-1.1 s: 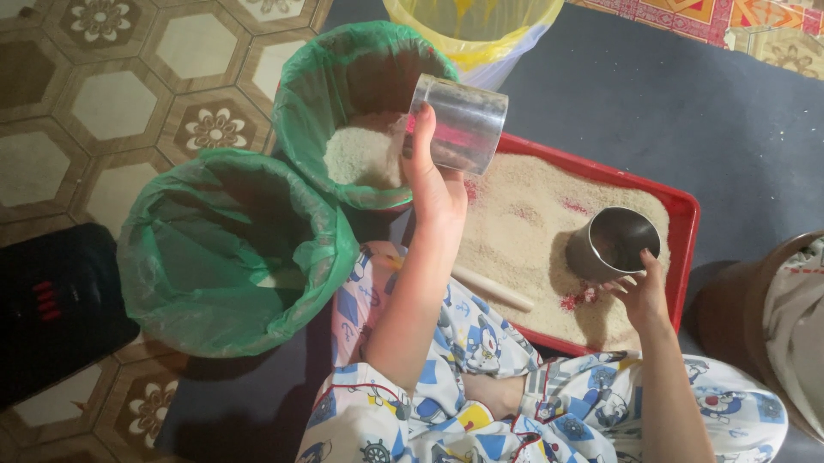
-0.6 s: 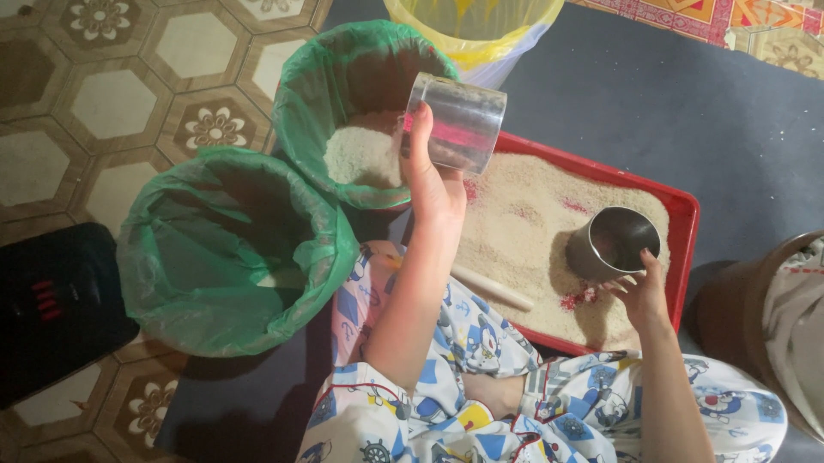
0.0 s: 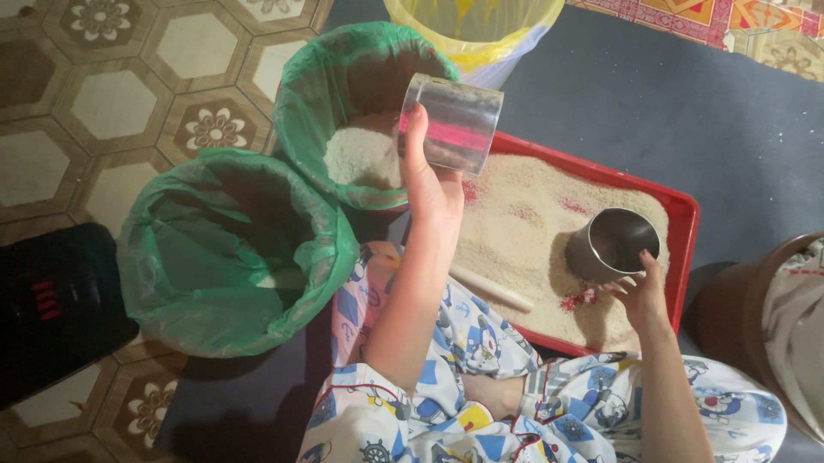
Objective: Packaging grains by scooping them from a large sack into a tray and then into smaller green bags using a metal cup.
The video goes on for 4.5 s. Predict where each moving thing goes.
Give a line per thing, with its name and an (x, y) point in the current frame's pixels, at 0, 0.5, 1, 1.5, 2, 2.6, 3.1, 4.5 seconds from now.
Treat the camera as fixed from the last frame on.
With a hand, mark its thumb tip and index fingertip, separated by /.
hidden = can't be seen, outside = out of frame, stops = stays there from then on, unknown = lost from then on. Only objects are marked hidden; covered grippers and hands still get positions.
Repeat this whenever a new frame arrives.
shiny metal cup: (451, 123) (447, 122) (445, 122) (443, 120) (441, 119) (436, 119) (434, 119) (382, 109)
left hand: (418, 95)/(409, 103) (411, 98)/(409, 106) (408, 97)/(406, 107) (404, 99)/(407, 107) (404, 97)/(400, 113) (400, 101)/(402, 109) (397, 99)/(394, 116) (325, 101)/(353, 106)

